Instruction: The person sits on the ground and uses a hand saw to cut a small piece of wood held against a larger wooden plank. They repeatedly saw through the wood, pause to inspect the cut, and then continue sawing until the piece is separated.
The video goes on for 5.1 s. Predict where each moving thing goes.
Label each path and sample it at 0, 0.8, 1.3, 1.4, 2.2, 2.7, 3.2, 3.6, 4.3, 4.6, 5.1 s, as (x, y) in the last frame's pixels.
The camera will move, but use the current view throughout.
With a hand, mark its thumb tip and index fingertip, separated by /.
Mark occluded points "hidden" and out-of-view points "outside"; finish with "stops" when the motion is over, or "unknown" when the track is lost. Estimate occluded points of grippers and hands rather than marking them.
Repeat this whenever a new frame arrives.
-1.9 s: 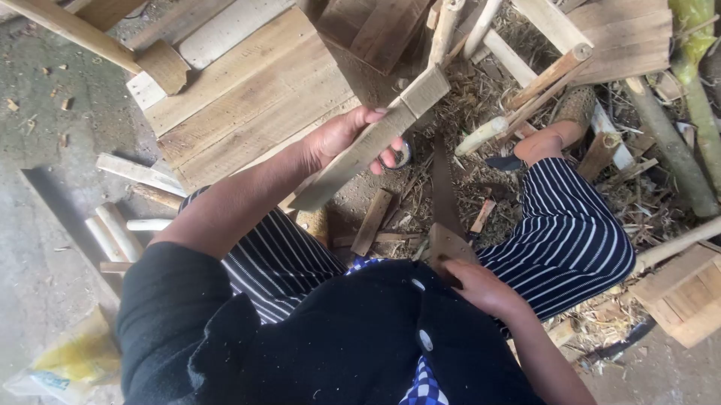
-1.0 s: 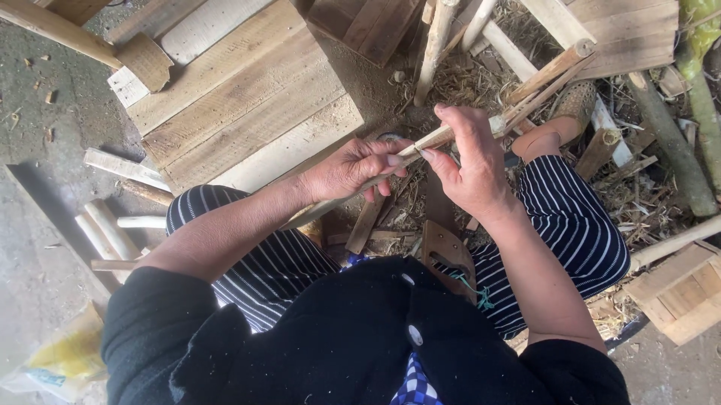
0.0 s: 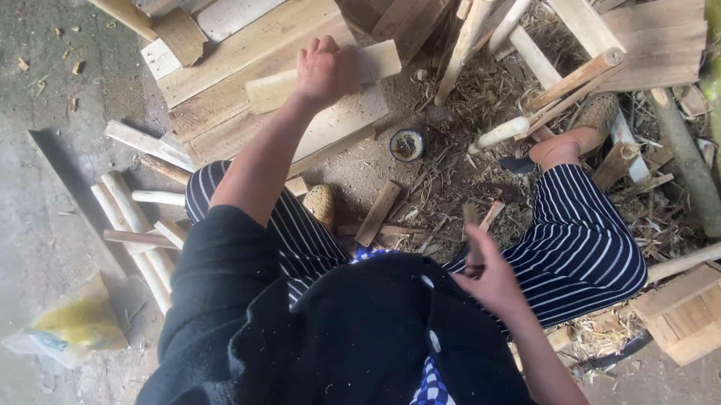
hand saw with wooden handle: (466, 202) (491, 192) (389, 99) (388, 97) (383, 108) (385, 101) (380, 103) (384, 119) (389, 120) (385, 107) (380, 91)
right hand: (453, 280)/(466, 226) (553, 304)/(539, 311) (417, 164)/(426, 144) (416, 164)/(425, 144) (398, 174)/(405, 159) (400, 162)/(411, 146) (396, 168)/(408, 148) (400, 188)/(413, 168) (404, 189)/(406, 177) (396, 175)/(400, 163) (394, 156)/(405, 137)

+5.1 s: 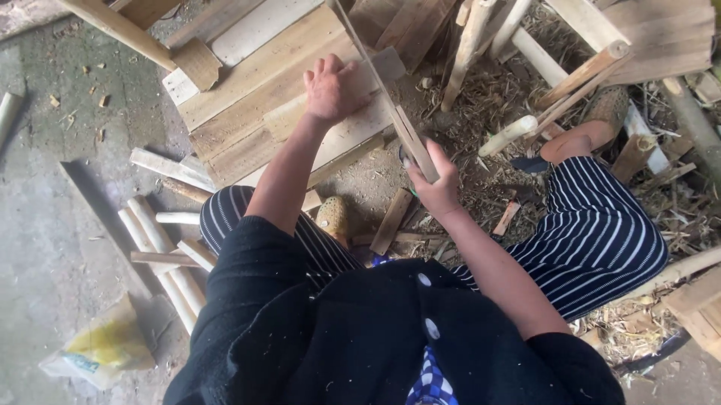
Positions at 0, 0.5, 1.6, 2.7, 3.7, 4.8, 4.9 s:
small flat wooden slat: (335, 92) (332, 89) (356, 94) (428, 160) (358, 91) (332, 91) (329, 92)
hand saw with wooden handle: (389, 99) (510, 211) (473, 212) (476, 213) (472, 206) (440, 112) (410, 105)
left hand: (360, 97)/(357, 65) (367, 87)/(357, 61) (379, 92)/(385, 74) (453, 147)/(466, 135) (391, 90)/(372, 91) (364, 100)/(356, 62) (365, 97)/(355, 61)
right hand: (406, 162)/(416, 142) (566, 307)/(568, 272) (462, 272)/(477, 248) (481, 133)/(520, 85) (480, 280)/(484, 240) (477, 190)/(483, 159) (444, 177)/(452, 152)

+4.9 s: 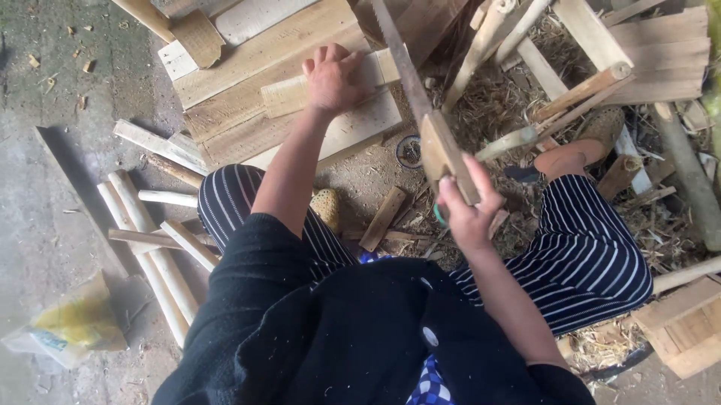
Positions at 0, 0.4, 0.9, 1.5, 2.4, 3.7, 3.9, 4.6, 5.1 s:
small flat wooden slat: (336, 81) (340, 82) (339, 80) (341, 78) (337, 79) (342, 81) (340, 80) (342, 81) (371, 76)
hand saw with wooden handle: (420, 104) (404, 103) (400, 114) (419, 164) (418, 166) (424, 173) (418, 154) (510, 217) (473, 214)
left hand: (372, 90)/(364, 52) (374, 92)/(365, 53) (374, 91)/(365, 56) (377, 91)/(367, 54) (371, 89)/(366, 55) (369, 88)/(370, 54) (366, 91)/(370, 55) (372, 83)/(364, 42) (405, 90)/(409, 47)
right hand: (447, 179)/(457, 155) (425, 172)/(436, 150) (412, 187)/(426, 163) (432, 242)/(448, 216) (428, 243)/(446, 218) (438, 247)/(451, 223) (431, 228)/(439, 204) (577, 323)/(588, 288) (464, 271)/(475, 248)

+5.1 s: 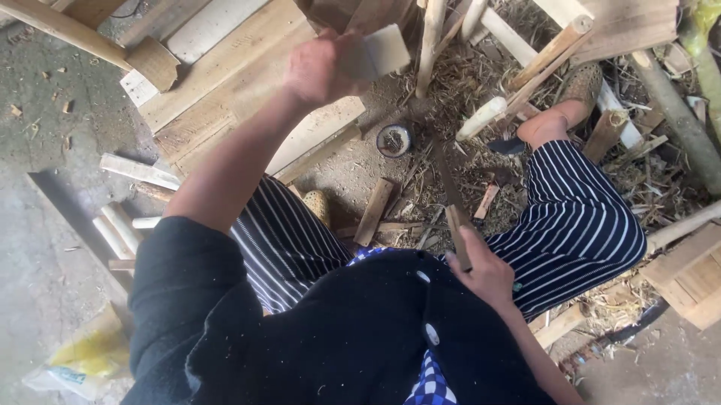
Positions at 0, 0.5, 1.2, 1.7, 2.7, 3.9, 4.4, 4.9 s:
small flat wooden slat: (324, 74) (386, 119) (408, 133) (421, 127) (394, 121) (298, 86) stops
hand saw with wooden handle: (449, 196) (445, 194) (447, 192) (447, 192) (468, 177) (418, 102) (360, 93) (356, 100)
left hand: (361, 83)/(357, 39) (411, 103)/(428, 92) (424, 111)/(440, 116) (443, 137)/(454, 103) (407, 111)/(426, 103) (346, 90)/(324, 48) (341, 88)/(327, 50) (340, 88)/(326, 50)
right hand: (451, 254)/(459, 229) (456, 259)/(439, 236) (463, 102)/(491, 54) (462, 111)/(493, 67) (470, 256)/(488, 195) (450, 189)/(460, 160) (393, 162)/(404, 134) (389, 172)/(401, 144)

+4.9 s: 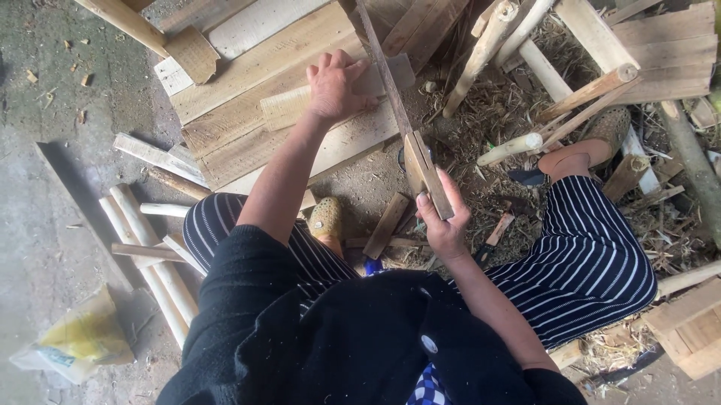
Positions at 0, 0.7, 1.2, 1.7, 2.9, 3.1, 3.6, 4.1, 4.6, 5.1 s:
hand saw with wooden handle: (403, 124) (402, 134) (431, 194) (393, 98) (432, 193) (403, 119) (430, 197) (400, 111) (424, 176) (461, 122)
left hand: (377, 103)/(368, 63) (377, 104)/(368, 62) (369, 97)/(371, 65) (365, 97)/(369, 64) (369, 97)/(368, 62) (361, 93)/(369, 59) (367, 99)/(370, 60) (364, 98)/(364, 63) (376, 95)/(364, 63) (377, 94)/(359, 59)
right hand: (422, 197)/(437, 170) (412, 201)/(426, 175) (448, 278)/(466, 249) (399, 159)/(409, 143) (448, 273)/(466, 244) (414, 180)/(424, 158) (446, 266)/(464, 242) (412, 173)/(423, 148) (438, 247)/(450, 222) (483, 198)/(496, 173)

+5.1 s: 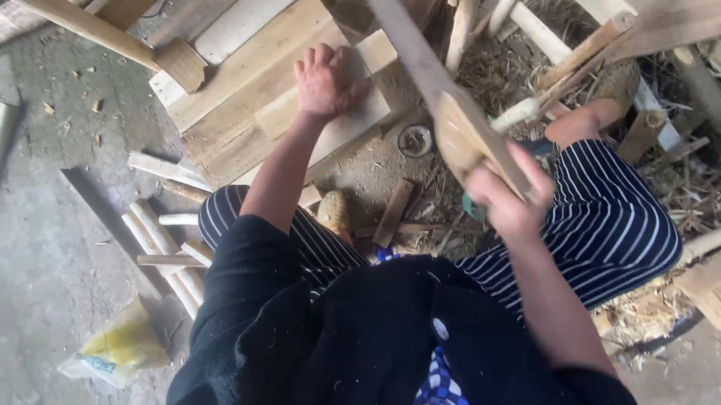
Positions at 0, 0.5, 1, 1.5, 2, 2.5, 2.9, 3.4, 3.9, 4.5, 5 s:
small flat wooden slat: (326, 84) (335, 68) (417, 115) (429, 149) (446, 141) (439, 129) (423, 152) (423, 143) (409, 139) (349, 87) (331, 89)
hand saw with wooden handle: (440, 94) (499, 207) (468, 204) (480, 202) (480, 202) (480, 202) (467, 205) (487, 196) (498, 191) (536, 222) (450, 112)
left hand: (366, 82)/(344, 48) (375, 69)/(358, 28) (444, 114)/(457, 84) (449, 121)/(470, 132) (455, 154)/(469, 125) (464, 143)/(468, 101) (447, 117)/(463, 129) (443, 104)/(453, 107) (436, 106)/(457, 116) (364, 53)/(367, 59) (356, 68)/(355, 64)
right hand: (476, 171)/(485, 143) (514, 284)/(529, 253) (464, 275)/(468, 241) (507, 147)/(551, 88) (482, 128)/(516, 76) (474, 183)/(495, 145) (468, 268)/(468, 244) (476, 274)/(500, 217) (496, 244)/(523, 216) (599, 312)/(614, 273) (480, 189)/(488, 161)

